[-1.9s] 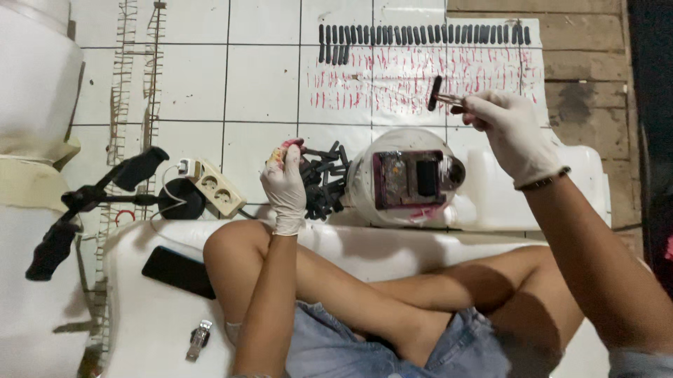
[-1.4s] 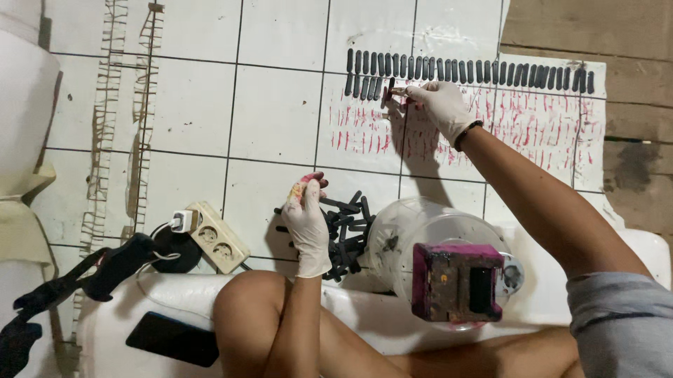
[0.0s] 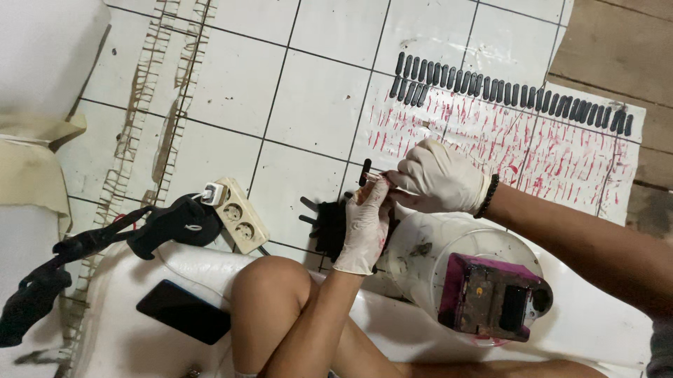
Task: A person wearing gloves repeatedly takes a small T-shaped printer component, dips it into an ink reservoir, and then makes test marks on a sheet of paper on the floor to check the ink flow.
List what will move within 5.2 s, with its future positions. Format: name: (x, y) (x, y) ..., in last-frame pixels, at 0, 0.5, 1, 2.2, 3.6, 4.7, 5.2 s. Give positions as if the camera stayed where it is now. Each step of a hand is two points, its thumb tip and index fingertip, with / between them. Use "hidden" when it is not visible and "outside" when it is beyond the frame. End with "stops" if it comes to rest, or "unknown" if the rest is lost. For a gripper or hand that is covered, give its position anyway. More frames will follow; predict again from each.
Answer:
small metal clip: (377, 177) (373, 173) (439, 112) (445, 95) outside (468, 349) (472, 354)
small black oblong printer component: (365, 172) (357, 174) (429, 105) (432, 95) (441, 114) stops
left hand: (389, 178)/(383, 178) (385, 171)/(376, 171) (384, 179)/(387, 173) (383, 180)/(384, 174) outside (362, 222)/(362, 215) (358, 231)/(351, 225)
right hand: (392, 194)/(395, 176) (377, 188)/(378, 177) (444, 119)/(446, 120) (445, 107)/(452, 111) outside (479, 350)/(465, 349) (488, 356)/(476, 338)

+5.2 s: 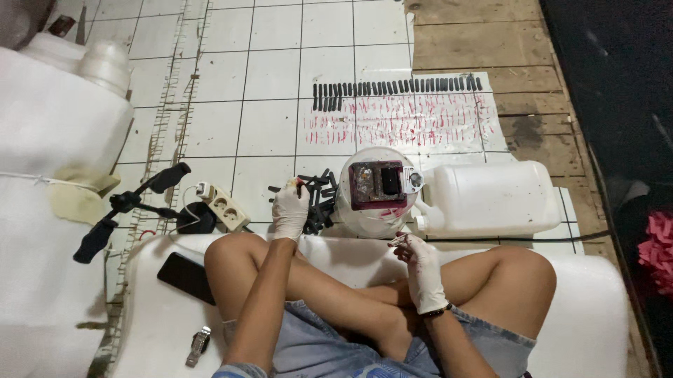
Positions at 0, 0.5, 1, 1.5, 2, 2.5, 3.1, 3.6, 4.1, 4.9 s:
small metal clip: (397, 242) (392, 284) (387, 304) (386, 299) (384, 274) (382, 274) (380, 275) (412, 211) (394, 182) (397, 180)
small black oblong printer component: (299, 189) (360, 268) (367, 278) (359, 280) (367, 278) (368, 279) (367, 268) (405, 205) (387, 180) (391, 181)
left hand: (302, 186)/(298, 185) (340, 251)/(341, 252) (358, 279)/(362, 267) (358, 271)/(352, 258) (363, 272)/(357, 262) (363, 274)/(358, 265) (373, 276)/(365, 263) (333, 216)/(337, 205) (314, 195)/(316, 191) (313, 194)/(316, 192)
right hand: (405, 236)/(398, 231) (402, 273)/(385, 257) (399, 303)/(388, 284) (398, 300)/(387, 279) (392, 269)/(394, 271) (389, 269)/(391, 273) (384, 282)/(387, 271) (416, 221)/(416, 208) (402, 186)/(395, 172) (410, 184)/(402, 174)

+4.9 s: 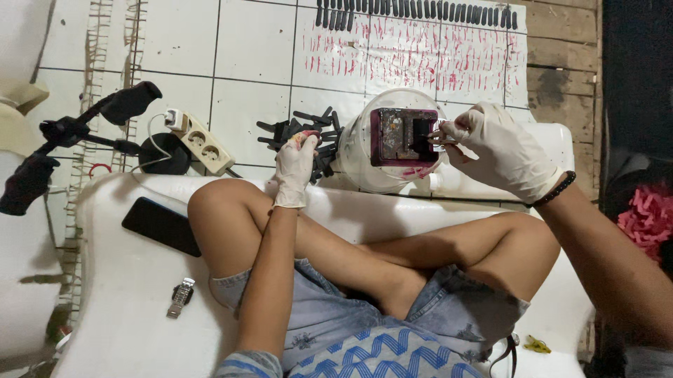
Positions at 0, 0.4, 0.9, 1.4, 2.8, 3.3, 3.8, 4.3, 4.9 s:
small metal clip: (437, 135) (439, 138) (435, 138) (474, 142) (430, 248) (420, 250) (432, 241) (445, 136) (443, 138)
small black oblong printer component: (429, 135) (428, 137) (427, 138) (459, 147) (409, 246) (406, 253) (415, 238) (436, 134) (430, 136)
left hand: (315, 137)/(317, 134) (313, 139)/(319, 138) (314, 140)/(320, 141) (317, 150)/(317, 144) (403, 244)/(400, 243) (410, 255)/(400, 252) (389, 238)/(390, 214) (312, 137)/(312, 129) (310, 136)/(309, 130)
right hand: (451, 142)/(446, 130) (455, 153)/(448, 132) (448, 142)/(452, 130) (479, 145)/(478, 131) (433, 253)/(441, 239) (432, 253)/(431, 239) (432, 246)/(432, 230) (448, 143)/(452, 124) (454, 144)/(447, 130)

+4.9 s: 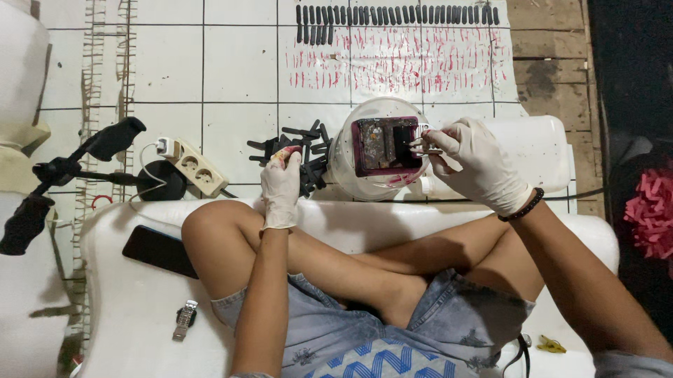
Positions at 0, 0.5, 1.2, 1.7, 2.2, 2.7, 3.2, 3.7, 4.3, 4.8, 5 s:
small metal clip: (423, 146) (423, 144) (418, 146) (437, 205) (408, 253) (405, 244) (446, 77) (349, 35) stops
small black oblong printer component: (410, 145) (412, 144) (409, 146) (423, 207) (392, 247) (390, 245) (432, 67) (340, 33) stops
left hand: (297, 153)/(297, 147) (298, 154)/(297, 148) (298, 155)/(298, 149) (355, 207)/(360, 200) (401, 256)/(394, 249) (400, 253)/(390, 242) (290, 123)/(297, 116) (277, 99)/(280, 95) (278, 98)/(278, 91) (277, 95)/(277, 87) (276, 92)/(277, 86)
right hand: (435, 151)/(425, 139) (435, 154)/(444, 143) (433, 150)/(440, 138) (446, 207)/(432, 195) (409, 262)/(406, 242) (414, 253)/(412, 241) (463, 81)/(458, 82) (353, 36)/(360, 42) (352, 34)/(360, 40) (351, 32)/(357, 36) (352, 32)/(357, 35)

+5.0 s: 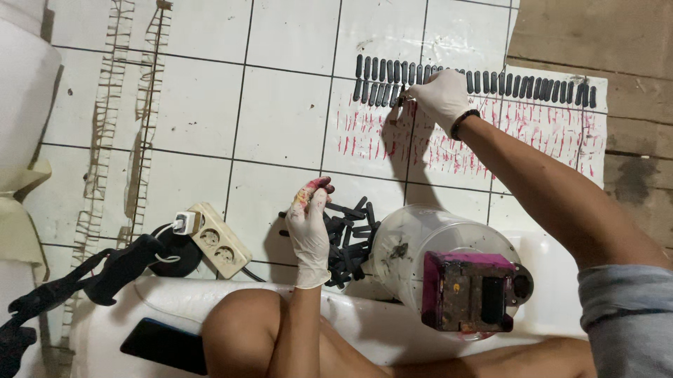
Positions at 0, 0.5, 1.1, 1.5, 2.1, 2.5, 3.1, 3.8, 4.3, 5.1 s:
small metal clip: (408, 96) (407, 97) (444, 105) (600, 296) (524, 341) (530, 343) (517, 362) outside outside outside
small black oblong printer component: hidden hidden hidden hidden hidden hidden (384, 343) outside outside outside
left hand: (326, 187)/(327, 177) (326, 187)/(327, 177) (326, 189)/(327, 180) (331, 206)/(331, 205) (349, 233)/(342, 234) (358, 237)/(360, 231) (381, 349)/(377, 331) outside outside outside
right hand: (416, 97)/(421, 101) (416, 98)/(421, 104) (447, 109)/(456, 108) (638, 315)/(613, 283) (544, 350)/(538, 342) (548, 351)/(546, 345) outside/(531, 360) outside outside outside

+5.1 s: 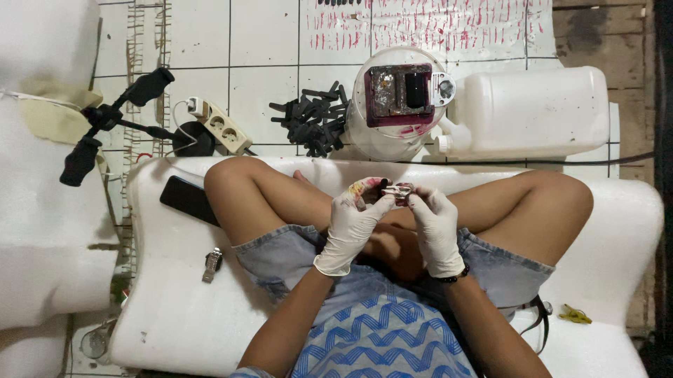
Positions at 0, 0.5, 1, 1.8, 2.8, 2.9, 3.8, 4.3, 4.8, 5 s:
small metal clip: (397, 191) (444, 115) (419, 89) (430, 90) (430, 93) (448, 88) (413, 205) (412, 206) (410, 210) (425, 193)
small black oblong printer component: (381, 187) (430, 111) (410, 88) (421, 91) (421, 94) (435, 94) (403, 190) (395, 205) (394, 207) (410, 191)
left hand: (392, 196)/(384, 182) (357, 131)/(358, 109) (323, 107)/(323, 99) (325, 110)/(324, 102) (324, 113)/(323, 104) (318, 117)/(323, 109) (398, 194)/(391, 186) (395, 205)/(389, 203) (394, 206)/(387, 202) (374, 186)/(368, 173)
right hand: (410, 196)/(411, 188) (444, 124)/(453, 100) (428, 95)/(424, 78) (440, 96)/(444, 87) (438, 102)/(448, 78) (449, 96)/(454, 80) (413, 213)/(418, 204) (424, 211)/(425, 197) (420, 217)/(416, 201) (426, 200)/(427, 186)

